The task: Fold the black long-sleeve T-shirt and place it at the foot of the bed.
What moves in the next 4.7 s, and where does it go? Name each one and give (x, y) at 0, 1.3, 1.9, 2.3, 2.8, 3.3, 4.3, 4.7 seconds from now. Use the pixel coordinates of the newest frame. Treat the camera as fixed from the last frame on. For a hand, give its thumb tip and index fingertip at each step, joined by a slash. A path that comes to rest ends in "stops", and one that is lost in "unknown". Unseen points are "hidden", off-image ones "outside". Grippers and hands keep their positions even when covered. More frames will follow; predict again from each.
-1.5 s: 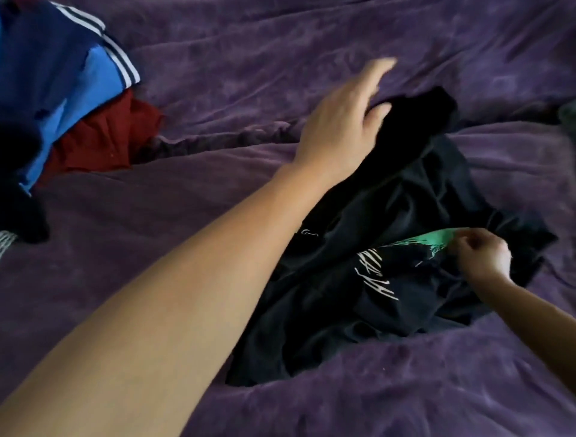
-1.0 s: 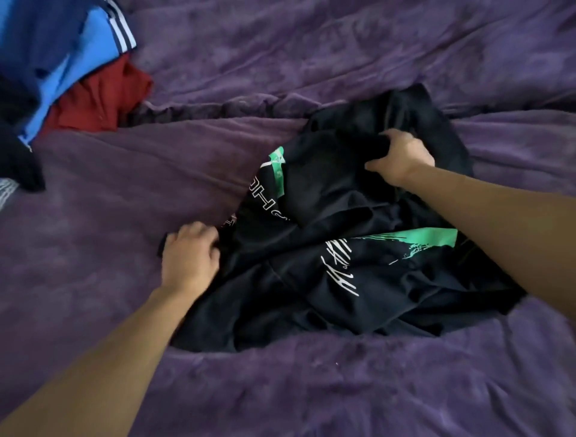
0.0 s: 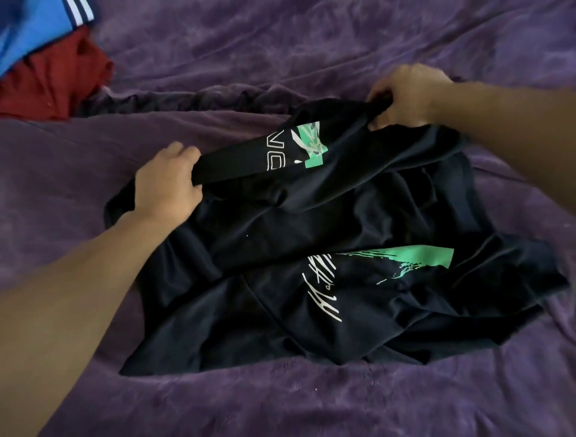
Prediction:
black printed long-sleeve T-shirt: (328, 239) (413, 328) (331, 371) outside (278, 379) outside (74, 431) outside
left hand: (196, 184)/(191, 163) (323, 339)/(329, 284) (266, 332)/(263, 288) (166, 313)/(167, 283) (277, 322)/(302, 300) (17, 275)/(30, 267) (199, 324)/(249, 258) (201, 384)/(226, 352)
right hand: (370, 128)/(369, 100) (500, 261)/(551, 245) (481, 277)/(513, 247) (274, 373)/(289, 314) (338, 320)/(362, 293) (109, 395)/(130, 332) (184, 366)/(259, 331) outside

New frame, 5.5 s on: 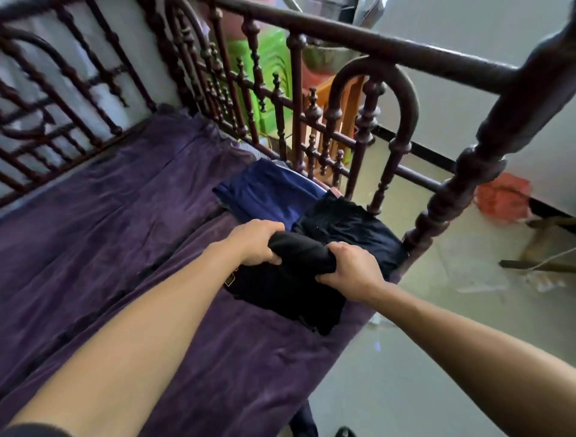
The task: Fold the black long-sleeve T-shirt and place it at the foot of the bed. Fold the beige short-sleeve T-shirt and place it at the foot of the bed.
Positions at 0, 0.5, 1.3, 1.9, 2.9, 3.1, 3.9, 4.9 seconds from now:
black printed long-sleeve T-shirt: (290, 278) (280, 204) (296, 210) (300, 203) stops
left hand: (281, 262)/(274, 244) (280, 176)/(284, 164) (279, 213)/(273, 200) outside outside outside outside outside
right hand: (315, 276)/(329, 262) (299, 194)/(307, 190) (309, 213)/(311, 196) (217, 345)/(219, 337) outside outside outside outside

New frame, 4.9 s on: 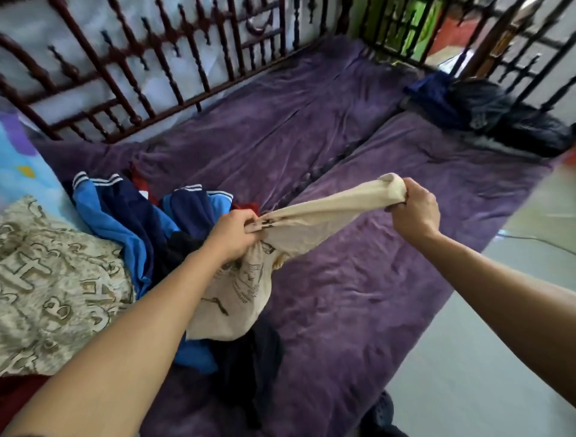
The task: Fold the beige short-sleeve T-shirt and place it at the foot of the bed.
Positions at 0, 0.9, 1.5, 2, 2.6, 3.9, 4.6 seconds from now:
beige printed T-shirt with dark trim: (265, 248) (364, 229) (366, 247) (354, 258) (377, 198) (420, 195) (403, 187)
left hand: (265, 234)/(260, 231) (321, 247)/(318, 245) (303, 282)/(297, 281) (281, 296)/(281, 291) (328, 159)/(329, 153) (370, 233)/(367, 233) (347, 201)/(330, 209)
right hand: (393, 205)/(390, 192) (409, 221)/(399, 221) (369, 270)/(369, 266) (320, 260)/(315, 249) (411, 160)/(416, 156) (388, 196)/(378, 193) (387, 182)/(382, 176)

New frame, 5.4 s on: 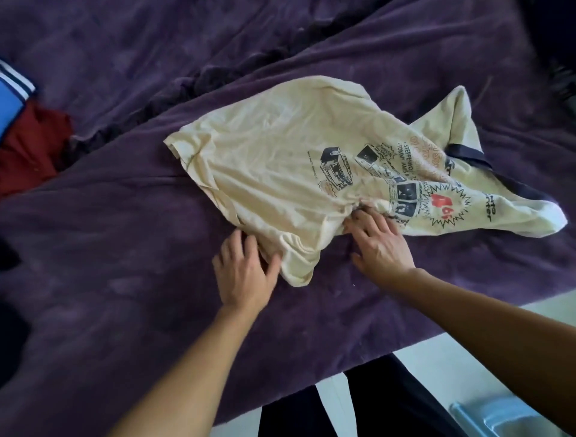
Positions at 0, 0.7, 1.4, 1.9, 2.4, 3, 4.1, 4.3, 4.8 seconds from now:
beige printed T-shirt with dark trim: (337, 176) (337, 204) (332, 209) (354, 194) (355, 203) (343, 204) (369, 161) (374, 159) (371, 164)
left hand: (277, 256)/(251, 248) (211, 287)/(227, 274) (335, 292)/(338, 276) (351, 245)/(339, 227) (350, 284)/(342, 271) (362, 255)/(362, 234) (307, 52)/(305, 51) (317, 53)/(312, 42) (281, 275)/(259, 273)
right hand: (359, 259)/(353, 225) (377, 281)/(365, 272) (512, 218)/(519, 223) (532, 160)/(531, 136) (524, 220)/(516, 222) (444, 155)/(466, 115) (529, 46)/(518, 31) (514, 67)/(514, 40) (414, 278)/(398, 267)

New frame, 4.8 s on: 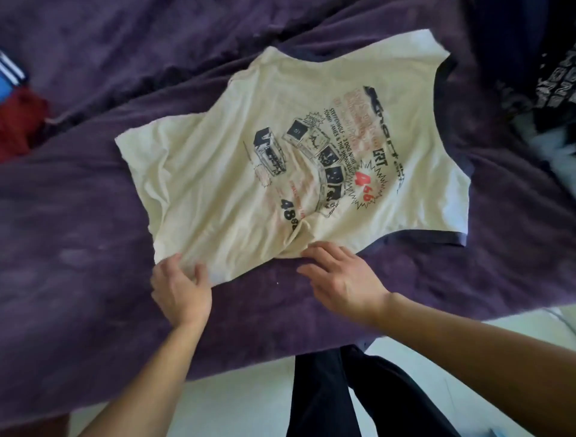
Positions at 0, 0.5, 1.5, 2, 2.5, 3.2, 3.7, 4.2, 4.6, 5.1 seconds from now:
beige printed T-shirt with dark trim: (297, 167) (257, 203) (260, 231) (273, 225) (234, 148) (258, 133) (174, 144) (196, 151) (141, 134) (74, 166)
left hand: (202, 264)/(183, 260) (145, 251)/(137, 247) (182, 348)/(174, 337) (179, 337)/(178, 331) (106, 153)/(101, 137) (241, 172)/(245, 152) (152, 179)/(154, 164) (220, 177)/(239, 157) (135, 174)/(148, 160) (40, 209)/(48, 196)
right hand: (322, 283)/(307, 270) (314, 224)/(309, 219) (391, 306)/(377, 274) (428, 257)/(421, 243) (396, 59)/(410, 50) (395, 100)/(411, 98) (220, 142)/(230, 118) (292, 126)/(310, 122) (228, 113)/(241, 102) (106, 209)/(120, 187)

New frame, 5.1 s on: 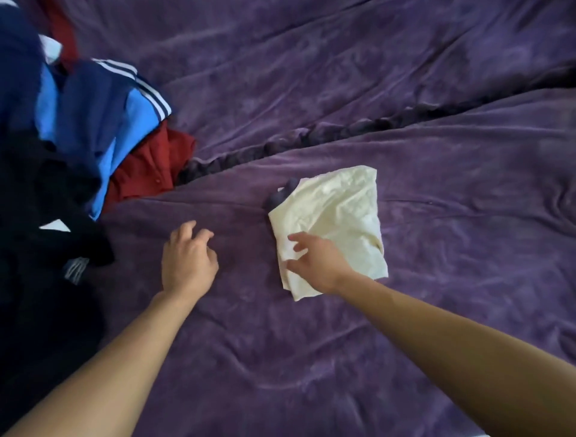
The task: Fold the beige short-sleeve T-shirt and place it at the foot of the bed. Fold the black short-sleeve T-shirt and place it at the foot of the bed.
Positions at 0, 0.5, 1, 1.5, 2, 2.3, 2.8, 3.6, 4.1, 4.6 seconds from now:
beige printed T-shirt with dark trim: (331, 230) (325, 236) (363, 270) outside outside outside outside outside outside hidden
left hand: (204, 253)/(207, 239) (340, 181)/(338, 158) (400, 216)/(393, 190) outside outside outside outside outside outside outside
right hand: (286, 262)/(289, 238) (354, 238)/(375, 231) (403, 287)/(413, 272) outside outside outside outside outside outside outside

